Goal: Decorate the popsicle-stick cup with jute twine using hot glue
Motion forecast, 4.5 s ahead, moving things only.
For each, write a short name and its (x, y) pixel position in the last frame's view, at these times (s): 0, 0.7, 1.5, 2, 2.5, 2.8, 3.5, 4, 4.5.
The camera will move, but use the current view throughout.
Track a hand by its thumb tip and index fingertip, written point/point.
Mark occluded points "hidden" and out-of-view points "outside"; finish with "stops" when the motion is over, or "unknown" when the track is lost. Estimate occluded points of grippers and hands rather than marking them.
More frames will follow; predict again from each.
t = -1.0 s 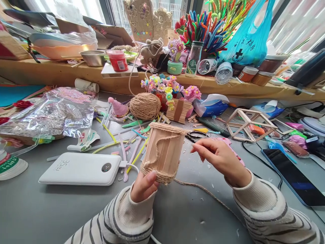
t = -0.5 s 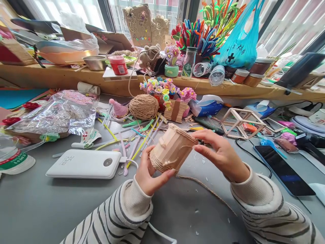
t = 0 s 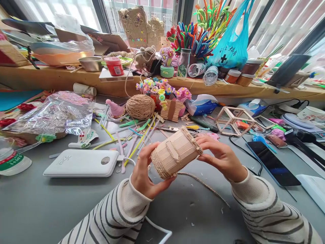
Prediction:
popsicle-stick cup with twine trim: (176, 153) (176, 145) (174, 145) (175, 144) (175, 144) (174, 143) (170, 157) (172, 160) (172, 160)
left hand: (171, 174)/(159, 145) (167, 172)/(148, 142) (146, 155)/(147, 150) (144, 155)/(142, 150) (164, 158)/(160, 136) (175, 154)/(170, 129) (170, 151)/(172, 147) (174, 156)/(173, 147) (174, 156)/(173, 149)
right hand: (197, 158)/(194, 154) (184, 147)/(180, 146) (186, 147)/(178, 142) (211, 150)/(213, 140) (198, 149)/(194, 143) (188, 143)/(181, 141) (181, 140)/(176, 135) (178, 141)/(179, 141) (180, 139)/(179, 141)

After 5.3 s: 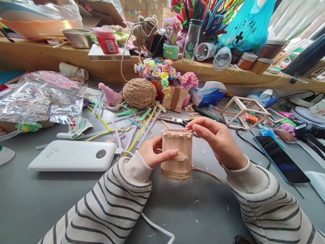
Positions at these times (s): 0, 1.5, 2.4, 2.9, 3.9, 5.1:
popsicle-stick cup with twine trim: (177, 154) (167, 134) (170, 137) (171, 139) (174, 143) (170, 134)
left hand: (180, 151)/(176, 140) (174, 144)/(161, 120) (175, 147)/(166, 125) (175, 149)/(169, 128) (178, 151)/(172, 129) (175, 145)/(163, 125)
right hand: (190, 129)/(188, 130) (189, 143)/(195, 114) (192, 145)/(199, 119) (191, 145)/(197, 118) (196, 146)/(208, 114) (220, 117)/(224, 103)

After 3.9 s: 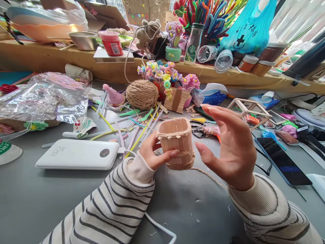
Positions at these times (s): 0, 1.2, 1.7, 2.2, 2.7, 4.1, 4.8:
popsicle-stick cup with twine trim: (176, 143) (172, 135) (175, 134) (178, 133) (177, 134) (180, 130) (180, 130)
dried flower sprig: hidden hidden hidden (154, 146) (148, 143) hidden (186, 133)
left hand: (180, 151)/(173, 130) (177, 145)/(165, 125) (175, 146)/(167, 121) (155, 154)/(150, 144) (145, 146)/(147, 142) unknown
right hand: (197, 145)/(210, 114) (222, 118)/(225, 105) (192, 131)/(182, 127) (193, 130)/(187, 127) (193, 131)/(185, 128) (186, 154)/(181, 153) (183, 152)/(183, 156)

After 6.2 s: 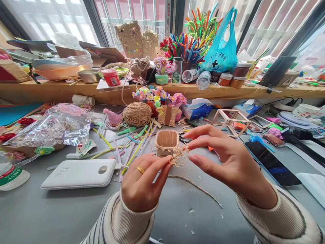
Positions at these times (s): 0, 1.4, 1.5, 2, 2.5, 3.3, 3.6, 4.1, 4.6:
right hand: (188, 158)/(186, 152) (185, 165)/(184, 158) (185, 163)/(185, 158) (183, 162)/(184, 155) (179, 154)/(181, 152) (181, 166)/(183, 157) (181, 164)/(183, 159) (183, 158)/(184, 154) (186, 156)/(185, 154)

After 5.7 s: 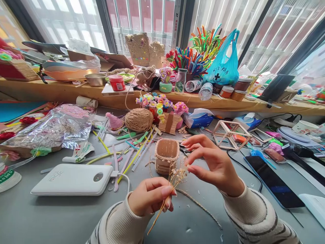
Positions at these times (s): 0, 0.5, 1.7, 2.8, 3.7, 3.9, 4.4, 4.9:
dried flower sprig: (176, 179) (177, 184) (173, 177) (173, 173) (172, 181) (173, 180) (172, 175) (171, 173)
left hand: (173, 187)/(172, 198) (169, 193)/(167, 205) (170, 190)/(171, 193) (164, 185)/(169, 182) (174, 189)/(171, 202) (175, 190)/(168, 200) (171, 185)/(168, 193) (171, 187)/(168, 191)
right hand: (185, 170)/(186, 169) (188, 178)/(190, 176) (182, 178)/(183, 168) (178, 172)/(179, 167) (181, 171)/(180, 170) (182, 170)/(182, 170) (183, 169)/(182, 167) (181, 166)/(179, 164)

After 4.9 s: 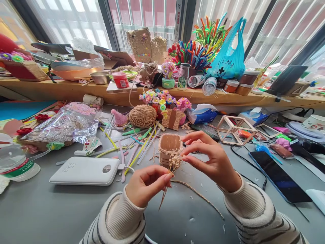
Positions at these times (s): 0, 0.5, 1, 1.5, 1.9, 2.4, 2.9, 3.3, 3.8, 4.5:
dried flower sprig: (174, 165) (168, 159) (147, 122) (152, 126) (155, 129) stops
left hand: (174, 178)/(171, 181) (166, 169)/(163, 172) (147, 127)/(146, 128) (142, 126)/(142, 127) (147, 136)/(147, 136) (151, 139)/(151, 141) stops
right hand: (183, 158)/(182, 157) (191, 158)/(188, 157) (87, 240)/(94, 231) outside (108, 220)/(119, 212) (116, 195)/(121, 172) (117, 195)/(121, 172) (121, 198)/(123, 177) (120, 208)/(115, 188) (123, 202)/(120, 176)

